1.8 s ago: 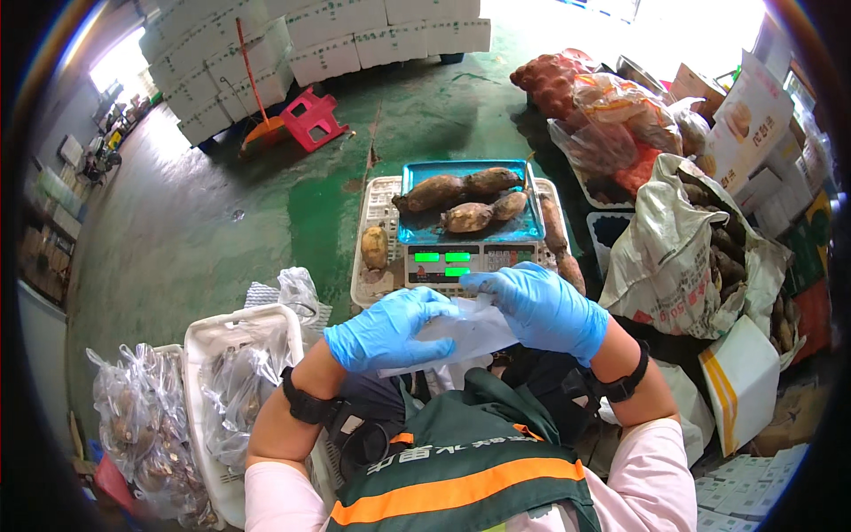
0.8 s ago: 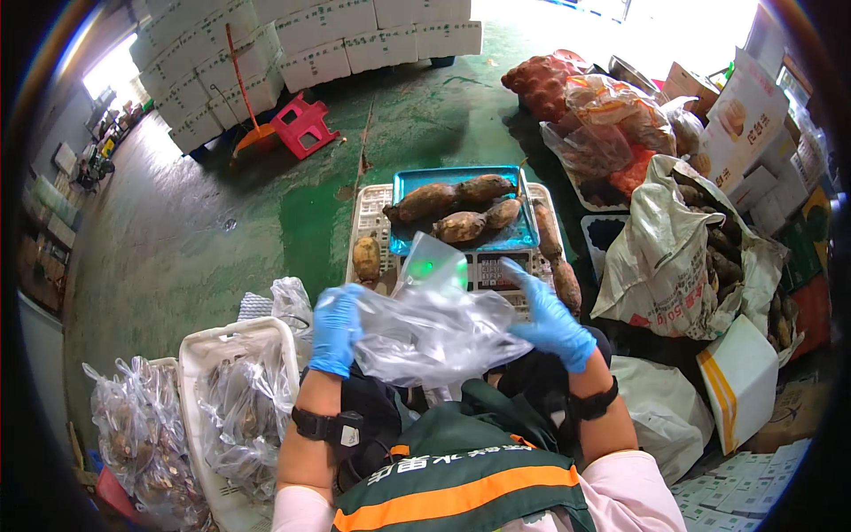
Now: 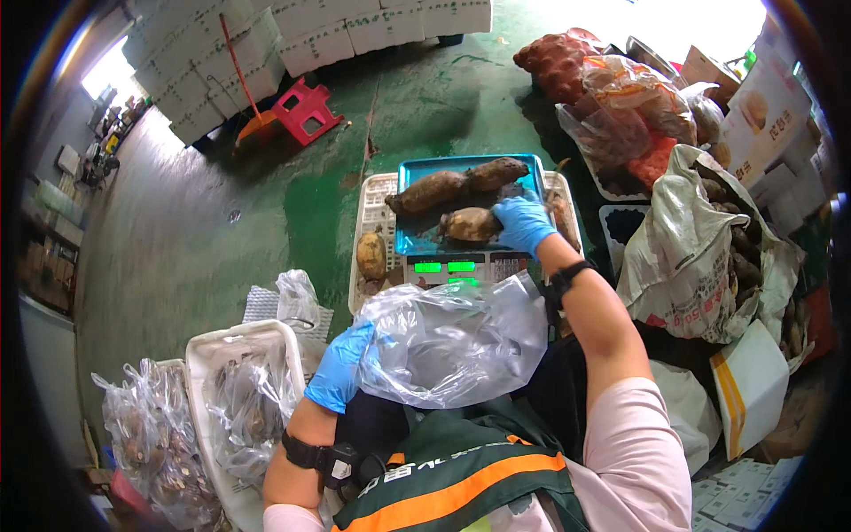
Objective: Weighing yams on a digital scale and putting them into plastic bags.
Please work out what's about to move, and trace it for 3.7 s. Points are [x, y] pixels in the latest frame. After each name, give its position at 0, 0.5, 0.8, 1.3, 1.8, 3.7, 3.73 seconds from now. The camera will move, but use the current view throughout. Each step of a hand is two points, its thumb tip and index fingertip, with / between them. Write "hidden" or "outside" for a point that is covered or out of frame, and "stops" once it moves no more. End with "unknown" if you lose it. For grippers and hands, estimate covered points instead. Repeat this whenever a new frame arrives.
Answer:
clear plastic bag: [452, 343] [435, 364] [459, 234] [505, 260] [485, 231] [521, 213] [523, 212]
short two-segment yam (lotus root): [484, 221] [506, 319] [496, 273] [483, 220] hidden hidden hidden
thick dark two-segment yam (lotus root): [456, 184] [456, 184] [456, 184] [456, 184] [513, 80] hidden hidden
left hand: [371, 330]/[384, 326] [402, 323]/[425, 304] [331, 324]/[354, 295] [455, 307]/[465, 310] [410, 251]/[430, 234] [538, 165]/[548, 141] [529, 162]/[547, 140]
right hand: [506, 229]/[503, 217] [462, 358]/[469, 311] [492, 243]/[492, 214] [455, 172]/[444, 145] [500, 134]/[514, 91] [546, 214]/[530, 213] [531, 223]/[518, 226]

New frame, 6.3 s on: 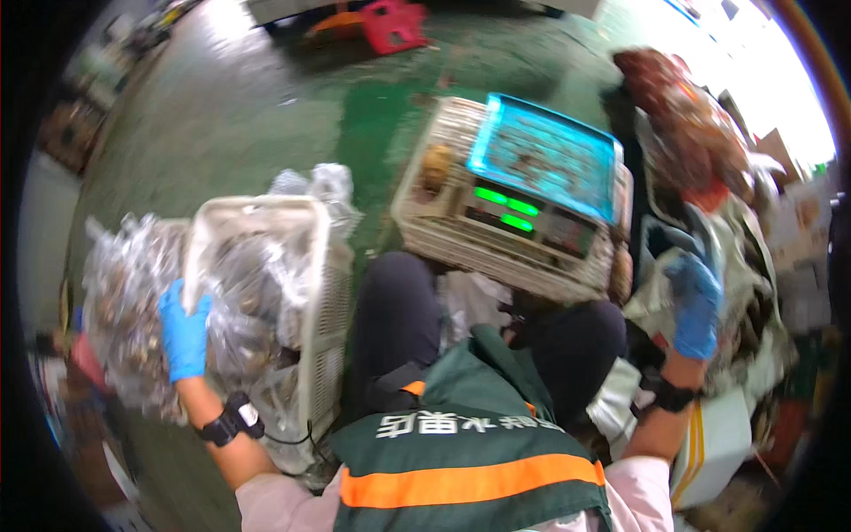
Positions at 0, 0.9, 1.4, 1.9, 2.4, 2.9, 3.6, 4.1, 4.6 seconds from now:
long multi-segment yam (lotus root): hidden hidden hidden [545, 474] [560, 525] outside [769, 227] [538, 162] [535, 164]
left hand: [206, 290]/[184, 274] [603, 323]/[621, 302] [644, 423]/[657, 395] [636, 421]/[640, 418] [644, 430]/[648, 426] [668, 366]/[671, 366] [553, 121]/[609, 136] [438, 118]/[434, 120] [441, 114]/[444, 122]
right hand: [686, 255]/[686, 221] [625, 429]/[626, 420] [589, 428]/[593, 427] [567, 461]/[572, 464] outside unknown

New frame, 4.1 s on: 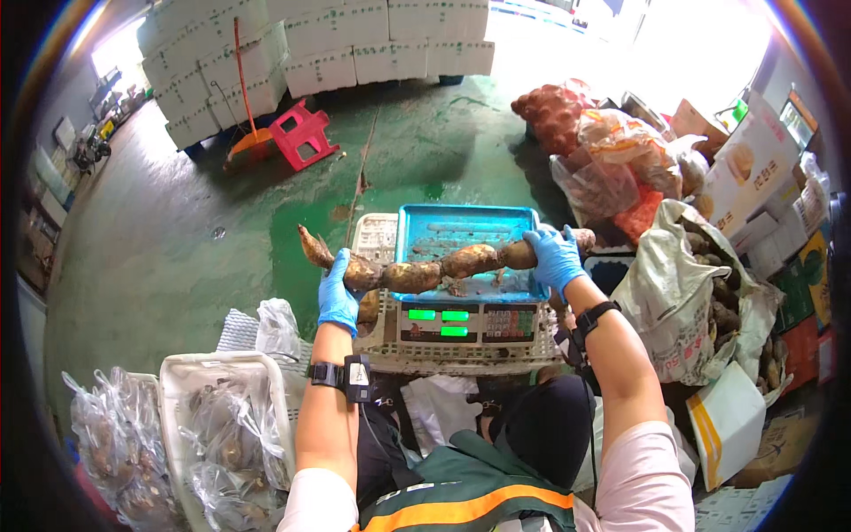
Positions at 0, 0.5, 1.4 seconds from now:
left hand: [344, 253]/[342, 252] [346, 247]/[352, 250] [380, 245]/[367, 242]
right hand: [539, 264]/[528, 237] [484, 273]/[474, 231] [444, 281]/[442, 267]

